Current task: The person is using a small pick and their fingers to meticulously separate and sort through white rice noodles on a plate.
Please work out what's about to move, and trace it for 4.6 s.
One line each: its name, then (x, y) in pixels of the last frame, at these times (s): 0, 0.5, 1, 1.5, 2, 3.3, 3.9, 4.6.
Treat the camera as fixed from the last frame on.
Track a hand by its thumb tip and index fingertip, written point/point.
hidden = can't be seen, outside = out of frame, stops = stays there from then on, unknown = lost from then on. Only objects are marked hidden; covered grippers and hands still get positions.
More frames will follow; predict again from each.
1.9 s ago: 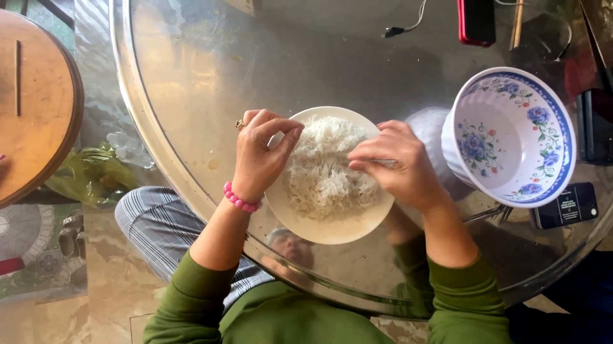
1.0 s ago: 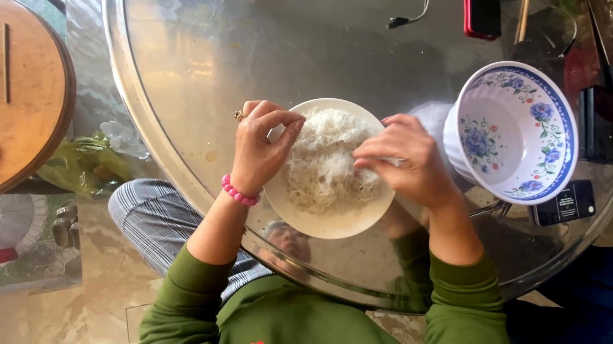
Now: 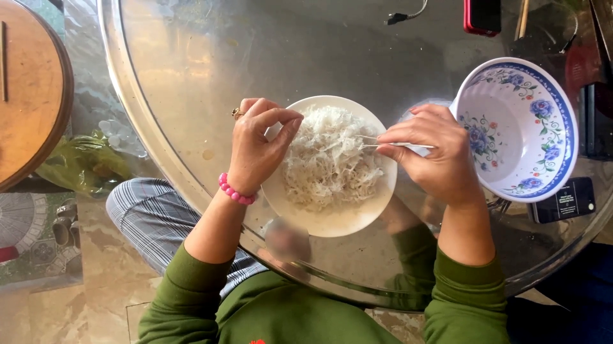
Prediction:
metal tweezers: (395, 144) (378, 148) (369, 158) (398, 151) (401, 140) (404, 147) (373, 144) (385, 136)
left hand: (296, 119)/(302, 116) (329, 158)/(331, 146) (334, 163)/(331, 159) (321, 144)/(317, 145) (313, 141)/(312, 141) (309, 135)/(313, 135) (307, 131)/(311, 131) (320, 143)/(319, 132)
right hand: (375, 145)/(380, 142) (361, 150)/(368, 145) (345, 160)/(350, 154) (379, 153)/(382, 152) (387, 140)/(392, 137) (385, 155)/(388, 149) (352, 147)/(354, 141) (367, 135)/(371, 132)

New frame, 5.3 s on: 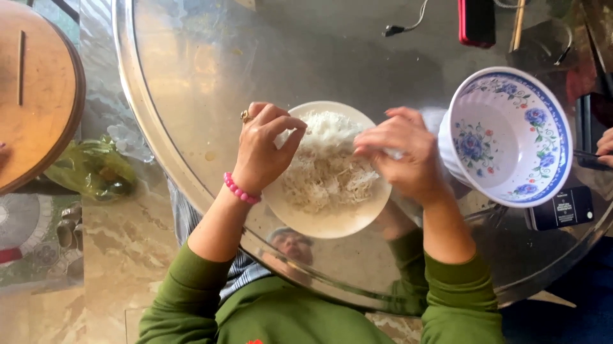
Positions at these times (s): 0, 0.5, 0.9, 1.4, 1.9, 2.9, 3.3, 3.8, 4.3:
metal tweezers: (381, 150) (396, 145) (375, 150) (391, 145) (377, 146) (377, 151) (390, 136) (400, 146) (378, 143)
left hand: (301, 129)/(303, 128) (310, 137)/(311, 135) (325, 163)/(331, 157) (325, 153)/(323, 141) (321, 149)/(320, 141) stops
right hand: (355, 146)/(357, 145) (378, 147)/(382, 145) (358, 156)/(356, 152) (377, 149)/(381, 145) (365, 149)/(369, 146) (360, 156)/(361, 154) (370, 139)/(373, 136) (383, 151)/(387, 146) (366, 145)/(370, 143)

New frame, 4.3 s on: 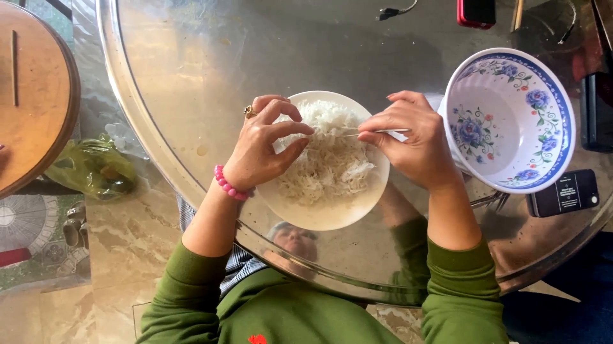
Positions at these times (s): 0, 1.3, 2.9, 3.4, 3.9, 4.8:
metal tweezers: (370, 132) (361, 155) (372, 149) (370, 149) (372, 152) (381, 147)
left hand: (308, 140)/(311, 135) (299, 130)/(299, 131) (386, 227)/(400, 229) unknown
right hand: (357, 135)/(361, 132) (340, 160)/(343, 156) (354, 159)/(359, 147) (353, 158)/(360, 149) (356, 159)/(362, 151) (361, 149)/(368, 147)

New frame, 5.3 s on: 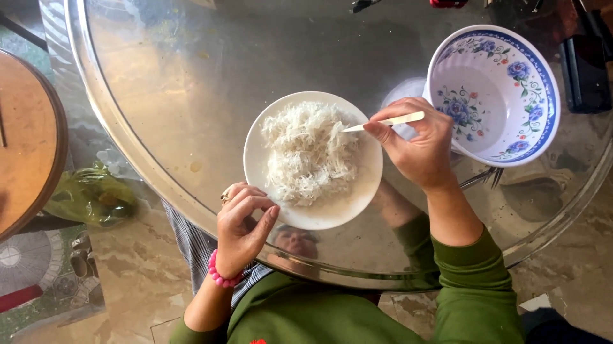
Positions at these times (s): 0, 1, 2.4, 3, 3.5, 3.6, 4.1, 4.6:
metal tweezers: (383, 122) (394, 134) (360, 163) (388, 152) (415, 146) (412, 151) (404, 144) (381, 150)
left hand: (279, 207)/(276, 212) (279, 207)/(275, 212) (278, 207)/(276, 211) (279, 206)/(276, 211) (280, 205)/(277, 210) (280, 205)/(277, 210) (281, 207)/(277, 210) (286, 153)/(282, 148)
right hand: (362, 123)/(372, 123) (379, 130)/(384, 133) (351, 161)/(352, 161) (367, 152)/(373, 152) (406, 140)/(411, 143) (401, 143)/(406, 145) (399, 135)/(403, 139) (375, 149)/(374, 149)

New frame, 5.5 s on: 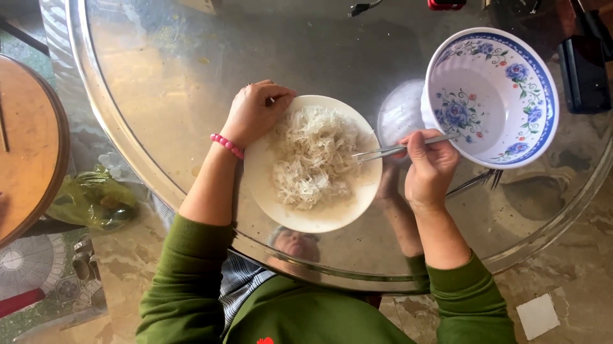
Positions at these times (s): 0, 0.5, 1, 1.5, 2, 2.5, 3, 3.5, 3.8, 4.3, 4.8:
metal tweezers: (404, 147) (403, 137) (371, 154) (380, 153) (368, 161) (370, 132) (378, 143) (397, 133) (401, 128) (379, 137) (375, 134)
right hand: (416, 131)/(409, 141) (414, 128)/(410, 131) (372, 149)/(366, 151) (375, 152)/(371, 151) (360, 162)/(359, 162) (367, 127)/(363, 128) (378, 136)/(375, 143) (409, 121)/(398, 128) (417, 118)/(406, 123) (385, 125)/(376, 131) (377, 125)/(369, 130)

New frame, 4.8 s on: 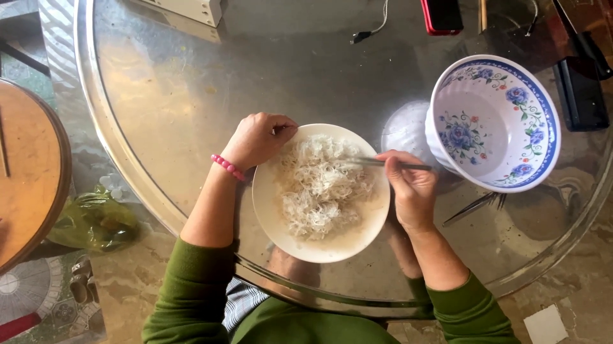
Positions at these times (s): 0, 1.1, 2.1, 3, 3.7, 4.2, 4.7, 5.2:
metal tweezers: (385, 163) (383, 151) (360, 168) (389, 177) (397, 178) (400, 178) (390, 188) (388, 193)
left hand: (294, 131)/(296, 129) (292, 131)/(295, 130) (293, 131)/(297, 131) (293, 131)/(296, 129) (294, 129)/(297, 124) (317, 157)/(320, 146) (329, 171)/(331, 148) (331, 177)/(337, 137)
right hand: (387, 155)/(379, 159) (378, 146)/(372, 147) (351, 165)/(348, 166) (385, 172)/(379, 174) (392, 172)/(385, 175) (393, 172)/(390, 176) (386, 187)/(384, 188) (378, 196)/(375, 193)

